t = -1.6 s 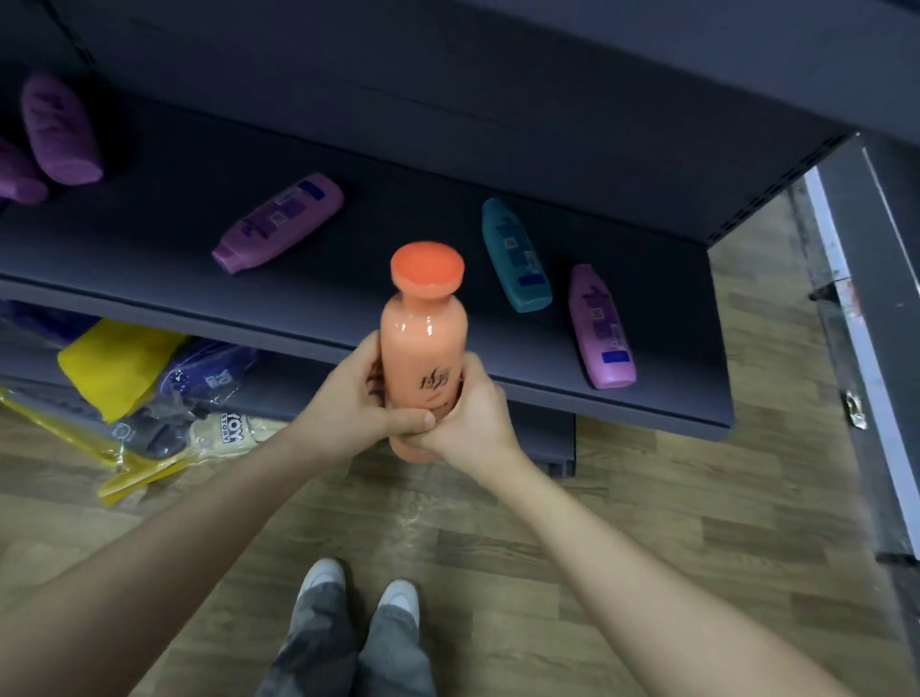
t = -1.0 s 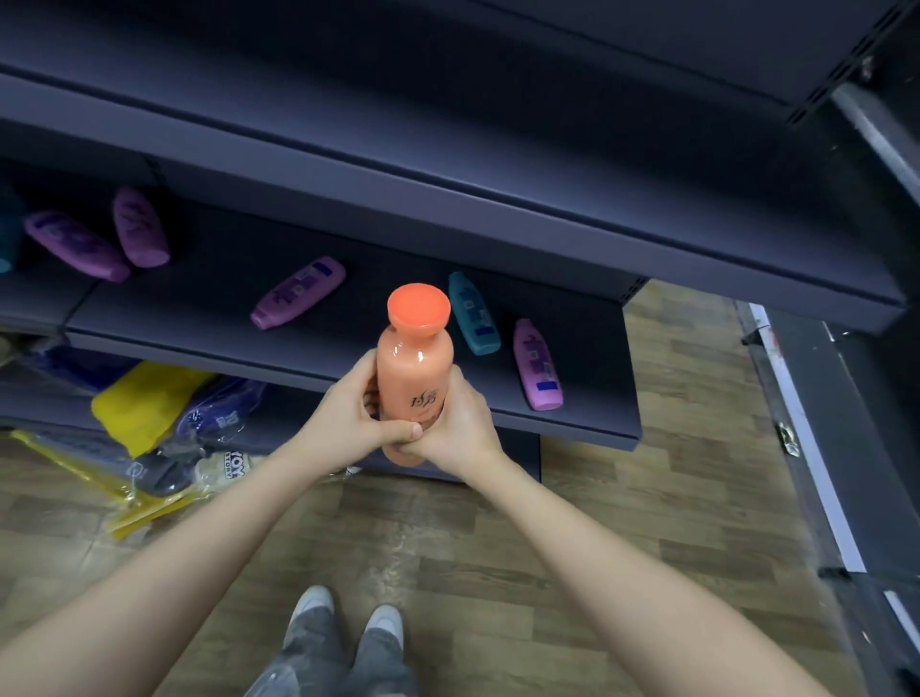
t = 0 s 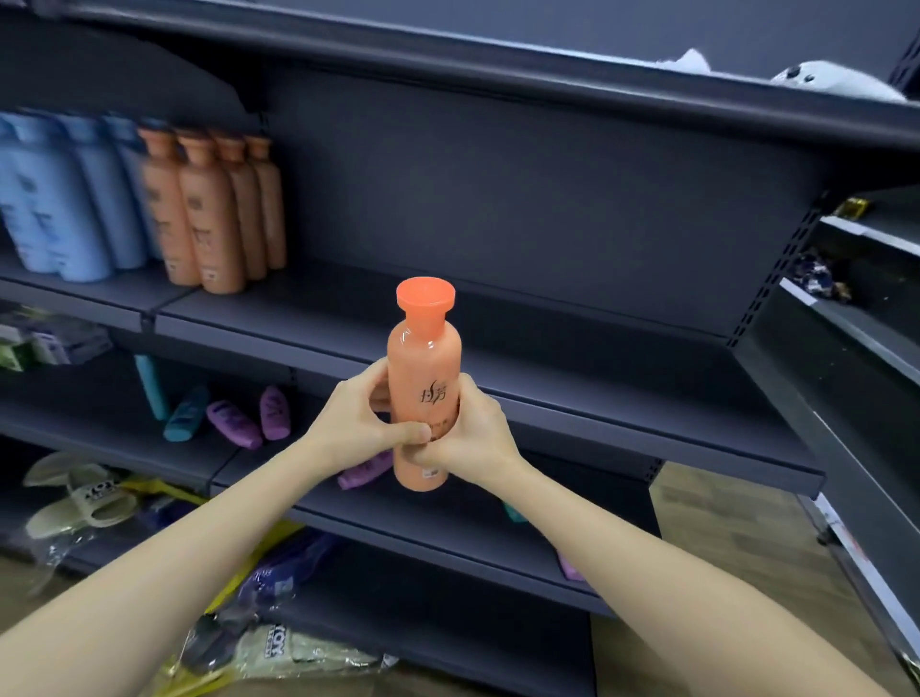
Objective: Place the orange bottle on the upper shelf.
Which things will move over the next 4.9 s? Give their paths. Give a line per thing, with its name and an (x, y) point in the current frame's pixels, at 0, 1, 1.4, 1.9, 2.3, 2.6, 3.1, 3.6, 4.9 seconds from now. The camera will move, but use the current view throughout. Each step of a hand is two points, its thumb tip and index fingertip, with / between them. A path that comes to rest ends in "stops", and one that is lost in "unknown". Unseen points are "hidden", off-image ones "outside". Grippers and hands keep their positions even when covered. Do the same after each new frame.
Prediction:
orange shampoo bottle: (424, 385) (163, 336) (36, 324) outside (22, 304) (56, 260) (116, 215) (142, 217) (154, 223)
left hand: (434, 437)/(427, 375) (167, 366)/(166, 315) (22, 350)/(39, 305) outside (8, 320)/(24, 284) (45, 275)/(52, 238) (112, 225)/(111, 187) (133, 224)/(146, 199) (125, 236)/(142, 207)
right hand: (403, 448)/(425, 396) (149, 401)/(173, 350) (13, 389)/(52, 335) outside/(4, 327) (0, 358)/(42, 318) (37, 310)/(68, 270) (93, 260)/(118, 227) (113, 255)/(145, 226) (131, 267)/(167, 241)

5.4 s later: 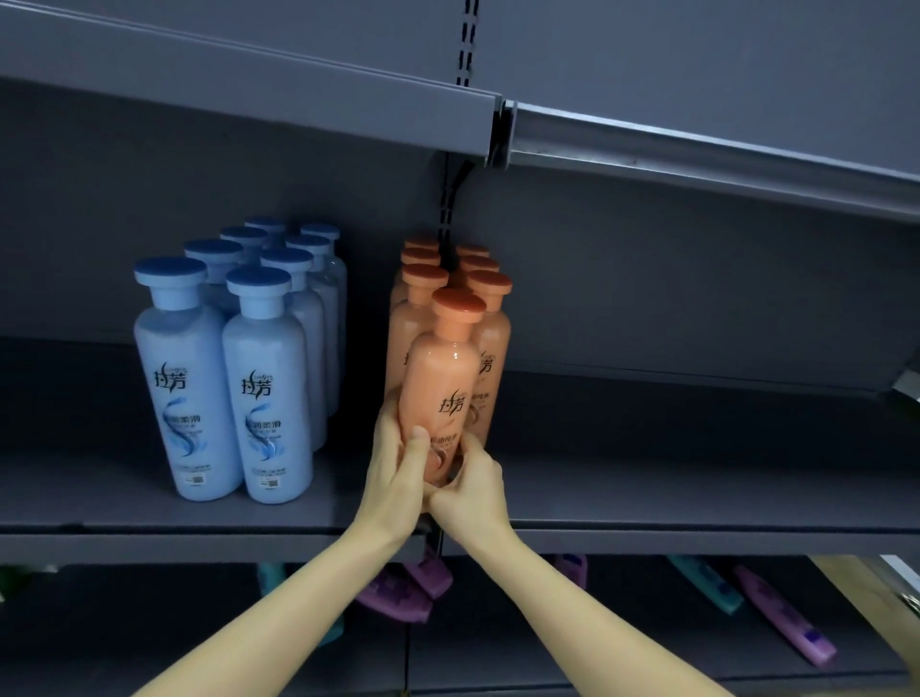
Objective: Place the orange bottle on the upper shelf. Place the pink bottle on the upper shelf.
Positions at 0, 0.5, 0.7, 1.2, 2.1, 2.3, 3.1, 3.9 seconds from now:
orange shampoo bottle: (438, 398) (417, 393) stops
left hand: (425, 421)/(413, 378) (408, 417)/(390, 375) (408, 414)/(396, 376) (395, 410)/(391, 377) (385, 405)/(390, 374) (386, 422)/(381, 385) (364, 396)/(417, 408) (426, 589)/(385, 531)
right hand: (402, 476)/(426, 438) (390, 470)/(412, 430) (390, 472)/(411, 431) (386, 482)/(416, 428) (379, 480)/(423, 429) (388, 483)/(423, 434) (387, 482)/(420, 431) (476, 608)/(484, 536)

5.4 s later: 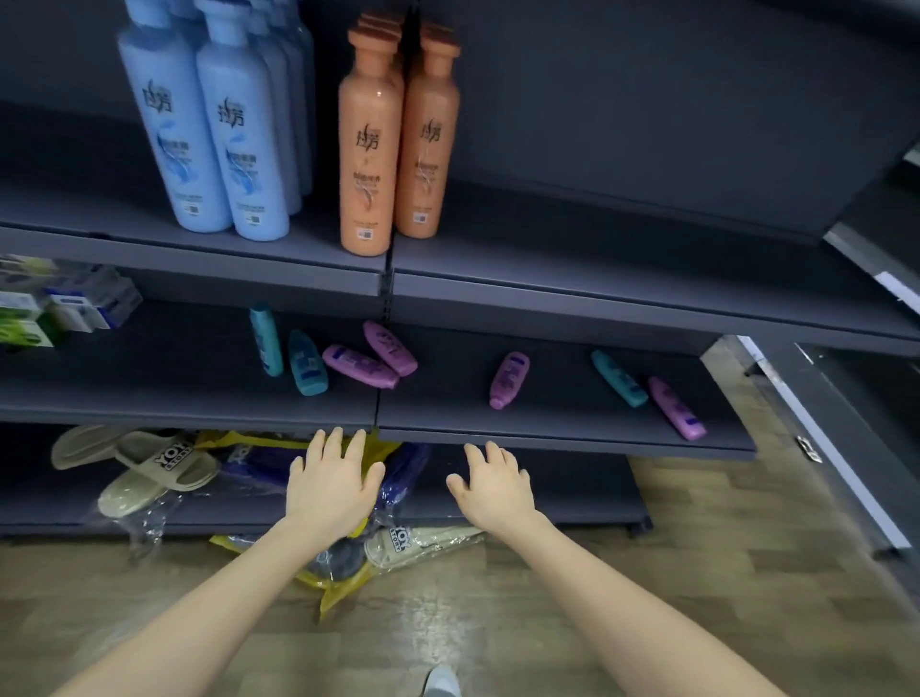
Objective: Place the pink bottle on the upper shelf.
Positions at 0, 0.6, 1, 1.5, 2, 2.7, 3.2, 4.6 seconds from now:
left hand: (377, 457)/(358, 421) (511, 425)/(489, 396) (544, 421)/(520, 395) (521, 420)/(501, 401) (512, 414)/(498, 400) (503, 393)/(505, 391) (502, 398)/(514, 386) (525, 413)/(508, 407)
right hand: (454, 471)/(469, 443) (563, 437)/(571, 419) (587, 435)/(590, 420) (550, 429)/(556, 419) (520, 421)/(519, 413) (502, 400)/(499, 398) (506, 389)/(507, 392) (513, 413)/(517, 394)

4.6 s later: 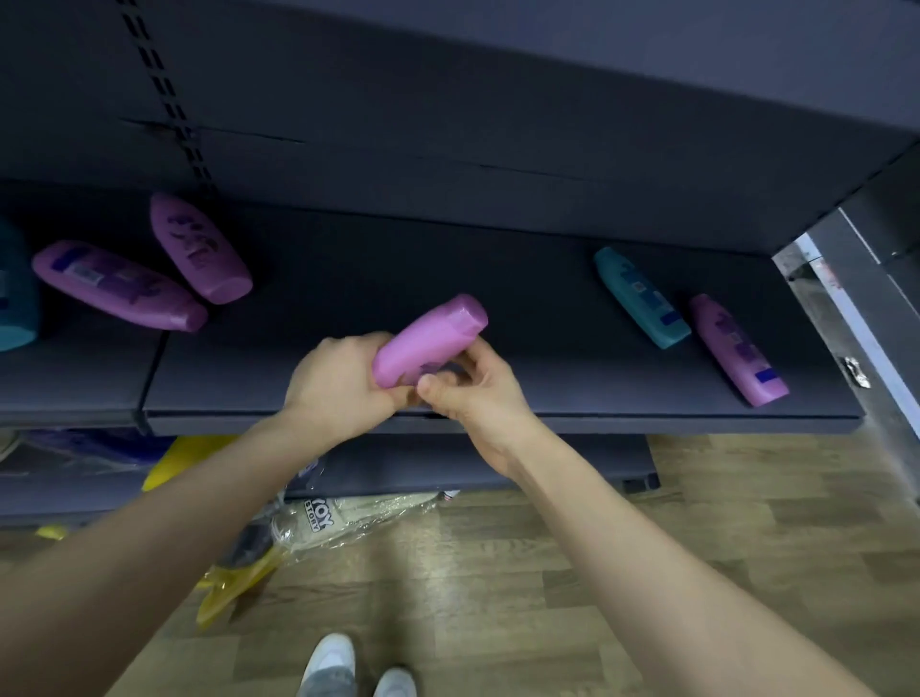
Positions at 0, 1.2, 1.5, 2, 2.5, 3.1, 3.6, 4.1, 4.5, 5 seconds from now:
pink shampoo bottle: (428, 342) (710, 224) hidden hidden hidden hidden outside outside outside outside
left hand: (438, 390)/(408, 372) (692, 445)/(616, 275) unknown

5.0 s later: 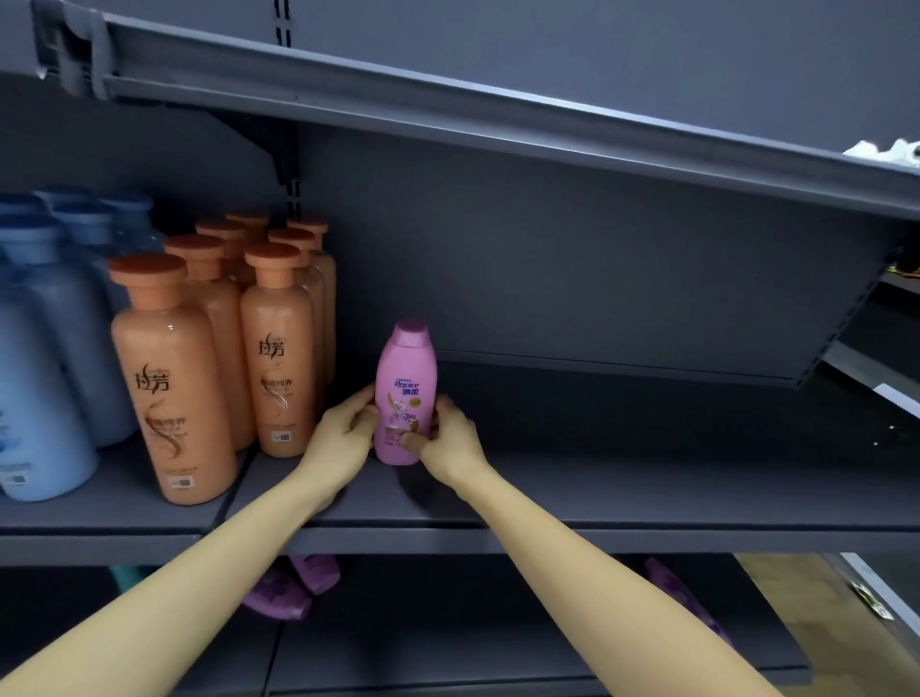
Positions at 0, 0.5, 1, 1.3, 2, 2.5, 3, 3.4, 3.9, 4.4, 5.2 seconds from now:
pink shampoo bottle: (277, 595) (277, 595) (277, 595) (277, 595) (277, 595) (277, 595) (277, 595) (277, 595) (277, 595) (277, 595) (256, 588)
left hand: (370, 409)/(391, 377) (370, 418)/(382, 385) (403, 494)/(363, 441) (412, 583)/(370, 516) outside outside outside outside outside/(202, 668) (278, 655)/(264, 618) (260, 672)/(253, 652)
right hand: (401, 436)/(416, 409) (405, 441)/(419, 415) (431, 489)/(442, 454) (425, 583)/(430, 523) outside outside outside outside (266, 666)/(278, 622) (290, 624)/(297, 586) (275, 619)/(283, 592)

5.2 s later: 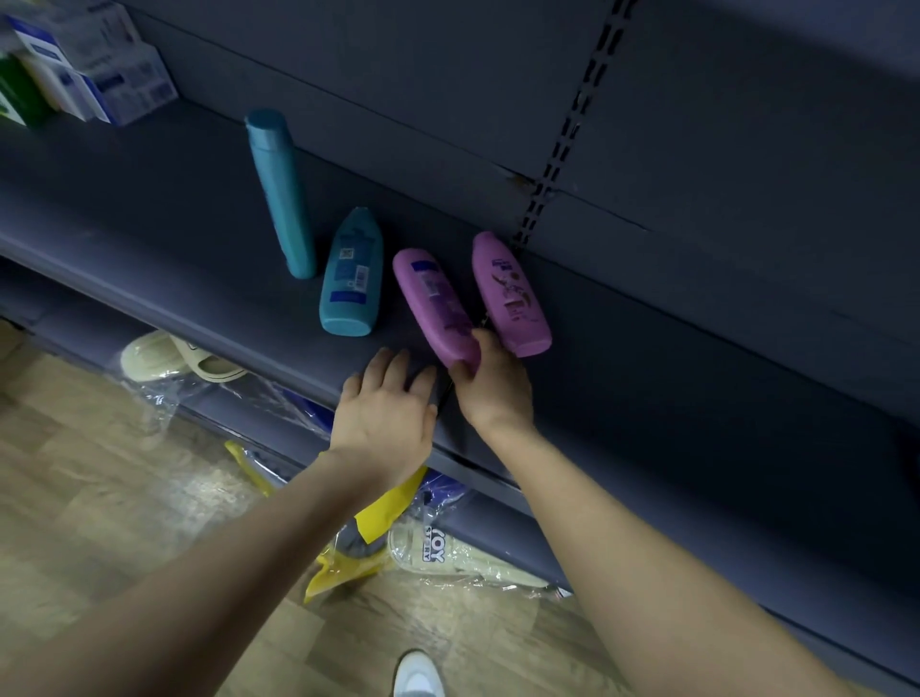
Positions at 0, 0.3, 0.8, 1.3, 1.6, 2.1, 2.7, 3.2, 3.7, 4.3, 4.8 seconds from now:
pink shampoo bottle: (437, 309) (449, 322) (445, 405) outside hidden hidden hidden hidden hidden hidden hidden
left hand: (425, 413)/(417, 384) (418, 407)/(414, 351) (373, 449)/(402, 312) (427, 471)/(484, 417) (472, 594)/(565, 485) unknown
right hand: (454, 359)/(468, 331) (464, 363)/(460, 364) (504, 433)/(485, 433) (675, 622)/(602, 538) outside/(788, 607) unknown

